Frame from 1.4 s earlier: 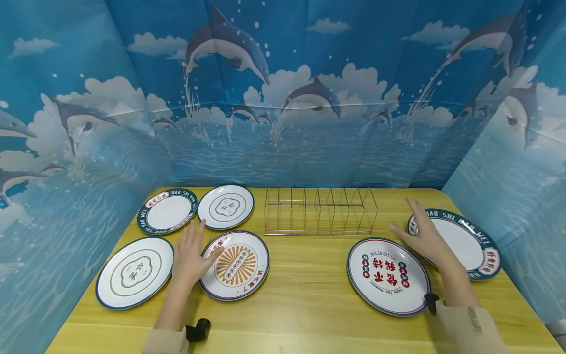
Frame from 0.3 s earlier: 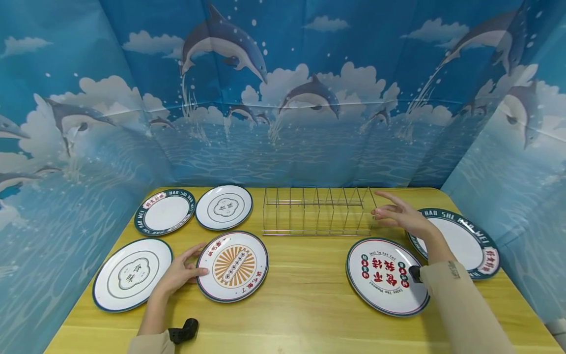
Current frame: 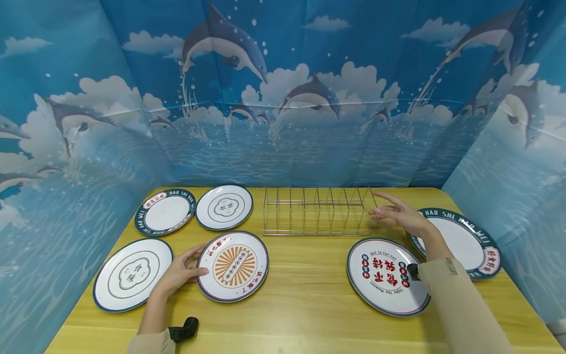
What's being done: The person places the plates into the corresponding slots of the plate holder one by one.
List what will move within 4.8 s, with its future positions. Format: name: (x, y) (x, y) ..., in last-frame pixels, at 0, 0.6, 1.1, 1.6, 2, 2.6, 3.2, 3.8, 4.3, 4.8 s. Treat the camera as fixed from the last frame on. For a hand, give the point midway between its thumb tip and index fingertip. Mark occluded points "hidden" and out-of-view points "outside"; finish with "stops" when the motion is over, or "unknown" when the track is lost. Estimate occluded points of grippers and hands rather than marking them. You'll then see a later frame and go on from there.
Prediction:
white plate with orange sunburst: (233, 265) (233, 265) (237, 264) (232, 258) (223, 238) (260, 203) (303, 192) (338, 189) (350, 190) (354, 197)
left hand: (216, 257) (217, 254) (220, 255) (213, 245) (204, 226) (242, 189) (292, 177) (334, 172) (358, 172) (369, 182)

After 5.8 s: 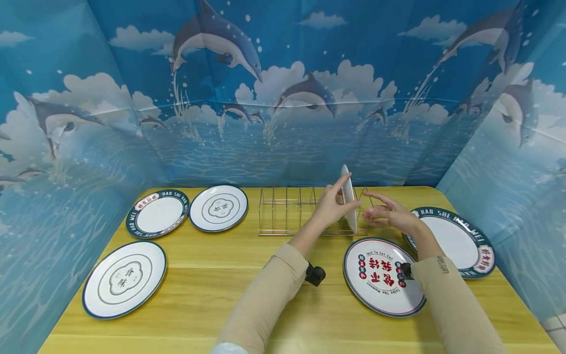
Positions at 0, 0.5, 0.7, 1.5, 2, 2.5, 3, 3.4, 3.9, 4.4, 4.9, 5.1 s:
white plate with flower outline: (126, 278) (126, 278) (126, 278) (126, 278) (126, 278) (126, 278) (126, 278) (126, 278) (130, 277) (133, 274) (132, 271) (132, 262)
left hand: (364, 186) (328, 195) (305, 202) (204, 223) (142, 250) (97, 274) (85, 284) (98, 287) (112, 289) (108, 286) (104, 282) (104, 274)

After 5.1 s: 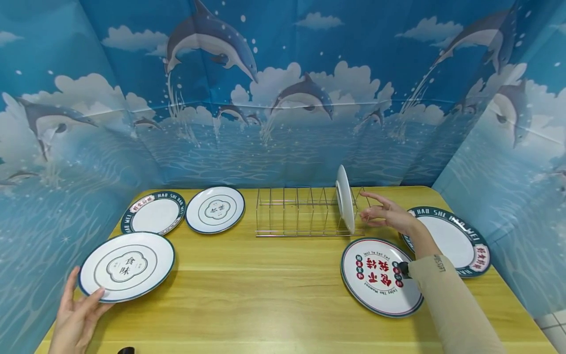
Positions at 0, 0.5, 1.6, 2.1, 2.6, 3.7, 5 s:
white plate with flower outline: (126, 266) (156, 235) (253, 192) (286, 185) (312, 184) (331, 196) (331, 199)
left hand: (99, 278) (132, 242) (237, 186) (275, 175) (308, 172) (345, 183) (329, 187)

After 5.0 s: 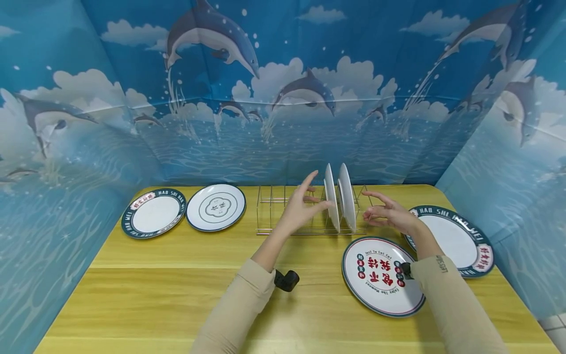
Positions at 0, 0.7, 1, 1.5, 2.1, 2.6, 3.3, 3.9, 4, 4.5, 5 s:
white plate with flower outline: (217, 207) (217, 207) (217, 207) (217, 207) (217, 207) (215, 208) (216, 209) (218, 209) (218, 208) (219, 207) (212, 192)
left hand: (331, 185) (242, 195) (221, 207) (206, 220) (207, 220) (210, 218) (210, 220) (209, 219) (210, 219) (209, 212) (206, 194)

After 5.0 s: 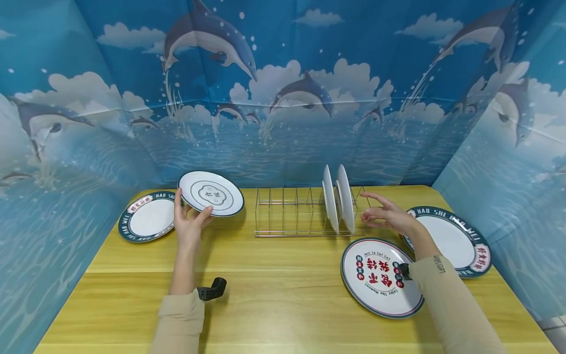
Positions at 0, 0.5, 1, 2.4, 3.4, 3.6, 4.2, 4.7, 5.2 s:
white plate with flower outline: (210, 194) (233, 177) (272, 177) (316, 193) (316, 199) stops
left hand: (204, 197) (225, 180) (266, 175) (329, 186) (332, 194) (330, 194) (280, 193) (211, 206) (170, 225)

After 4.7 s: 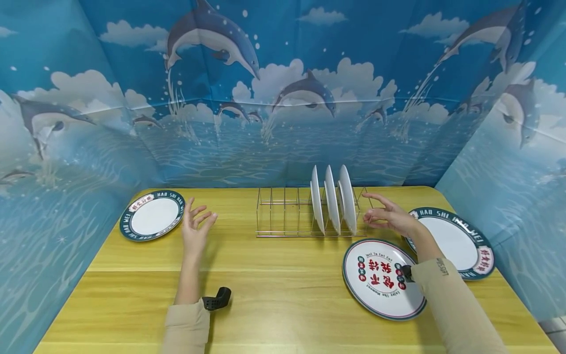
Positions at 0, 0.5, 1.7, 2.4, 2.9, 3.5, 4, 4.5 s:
plate with teal lettered rim: (153, 215) (153, 215) (153, 215) (159, 215) (171, 214) (190, 218) (196, 218) (198, 210)
left hand: (212, 205) (171, 224) (151, 228) (153, 234) (160, 231) (175, 228) (182, 225) (185, 212)

